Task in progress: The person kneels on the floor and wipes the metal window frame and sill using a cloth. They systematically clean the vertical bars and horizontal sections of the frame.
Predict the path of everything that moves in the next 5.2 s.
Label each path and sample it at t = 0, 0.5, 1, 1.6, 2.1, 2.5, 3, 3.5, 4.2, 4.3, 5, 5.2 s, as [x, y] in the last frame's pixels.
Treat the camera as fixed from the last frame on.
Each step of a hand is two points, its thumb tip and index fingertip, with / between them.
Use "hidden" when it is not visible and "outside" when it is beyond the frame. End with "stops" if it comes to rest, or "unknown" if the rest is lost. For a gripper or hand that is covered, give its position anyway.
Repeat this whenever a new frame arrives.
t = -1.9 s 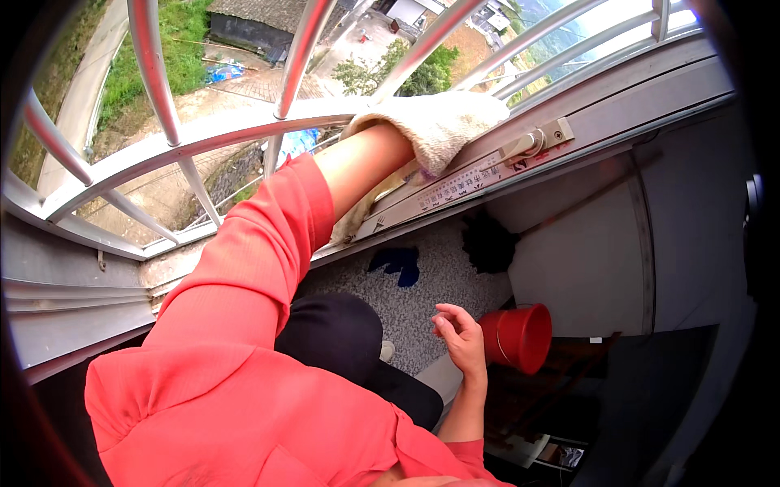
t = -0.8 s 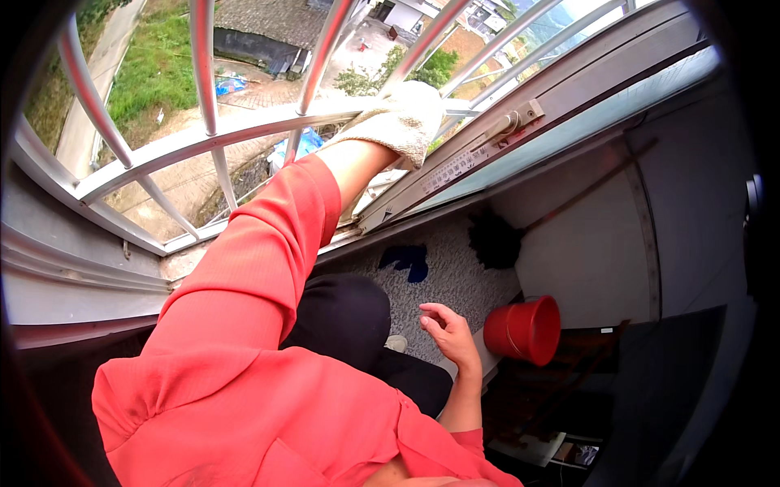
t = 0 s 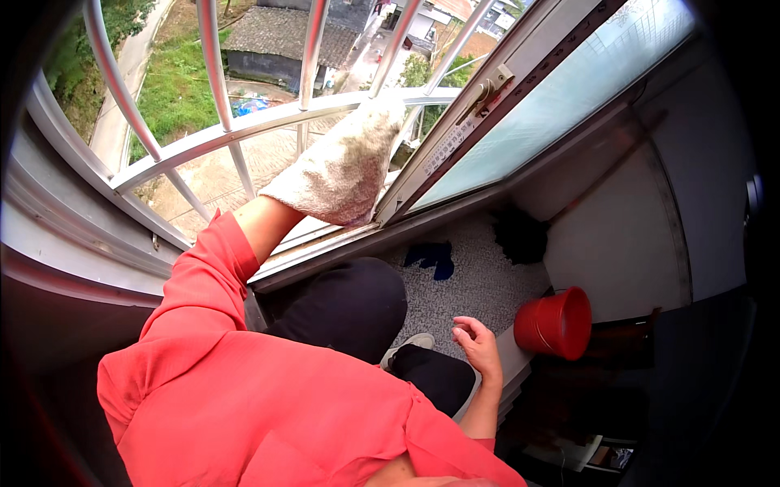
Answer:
beige cleaning cloth: [345, 164] [332, 131] [374, 132] [370, 138] [325, 157] [333, 131] [436, 221] [496, 258] [480, 271] [469, 261] [474, 253] [479, 271]
left hand: [389, 160]/[393, 141] [357, 114]/[356, 104] [406, 118]/[401, 100] [398, 132]/[408, 113] [346, 156]/[357, 139] [356, 116]/[363, 99] [433, 227]/[446, 210] [435, 286]/[449, 280] [498, 238]/[507, 219] [472, 212]/[483, 202] [470, 175]/[458, 179] [499, 232]/[493, 236]
right hand: [456, 330]/[454, 321] [436, 327]/[435, 317] [410, 334]/[407, 328] [414, 331]/[411, 325] [423, 329]/[420, 322] [415, 325]/[413, 318] [435, 255]/[445, 236] [582, 227]/[584, 221] [519, 232]/[537, 228] [534, 241]/[543, 244] [542, 265]/[540, 267] [527, 258]/[516, 250]

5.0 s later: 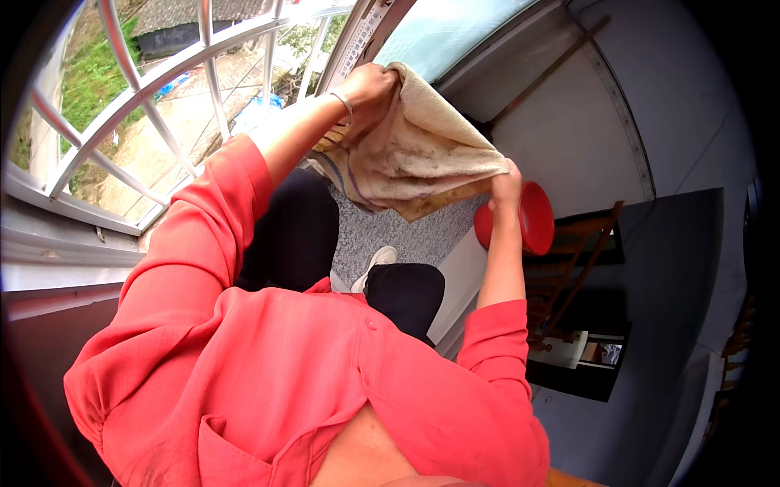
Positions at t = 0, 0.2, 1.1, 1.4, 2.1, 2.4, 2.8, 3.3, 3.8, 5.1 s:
beige cleaning cloth: [414, 152] [423, 170] [480, 147] [453, 137] [272, 59] [289, 52] [278, 88] [262, 132] [268, 48] [196, 107]
left hand: [396, 76]/[385, 83] [435, 125]/[432, 132] [390, 105]/[400, 121] [422, 119]/[449, 121] [270, 59]/[265, 52] [290, 49]/[283, 38] [282, 94]/[273, 85] [265, 143]/[253, 132] [272, 54]/[274, 31] [193, 105]/[184, 76]
right hand: [490, 156]/[487, 159] [472, 150]/[459, 144] [497, 129]/[502, 128] [484, 114]/[471, 105] [399, 219]/[396, 215] [390, 235]/[388, 232] [381, 234]/[379, 232] [388, 243]/[386, 241] [376, 253]/[375, 248] [372, 263]/[373, 256]

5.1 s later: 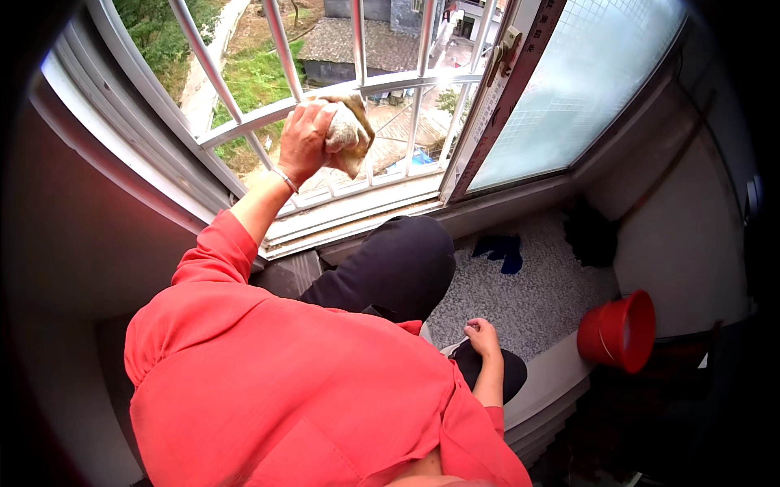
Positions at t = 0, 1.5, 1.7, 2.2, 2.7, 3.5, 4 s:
beige cleaning cloth: [344, 131] [284, 38] [305, 99] [275, 32] [292, 87] [284, 105] [273, 145]
left hand: [342, 130]/[337, 103] [313, 47]/[321, 30] [318, 125]/[327, 109] [235, 6]/outside [275, 67]/[282, 63] [314, 131]/[307, 108] [284, 168]/[280, 145]
right hand: [465, 328]/[468, 323] [458, 329]/[462, 324] [459, 330]/[463, 324] [457, 328]/[461, 322] [462, 300]/[462, 296] [398, 169]/[398, 159] [433, 208]/[430, 195]

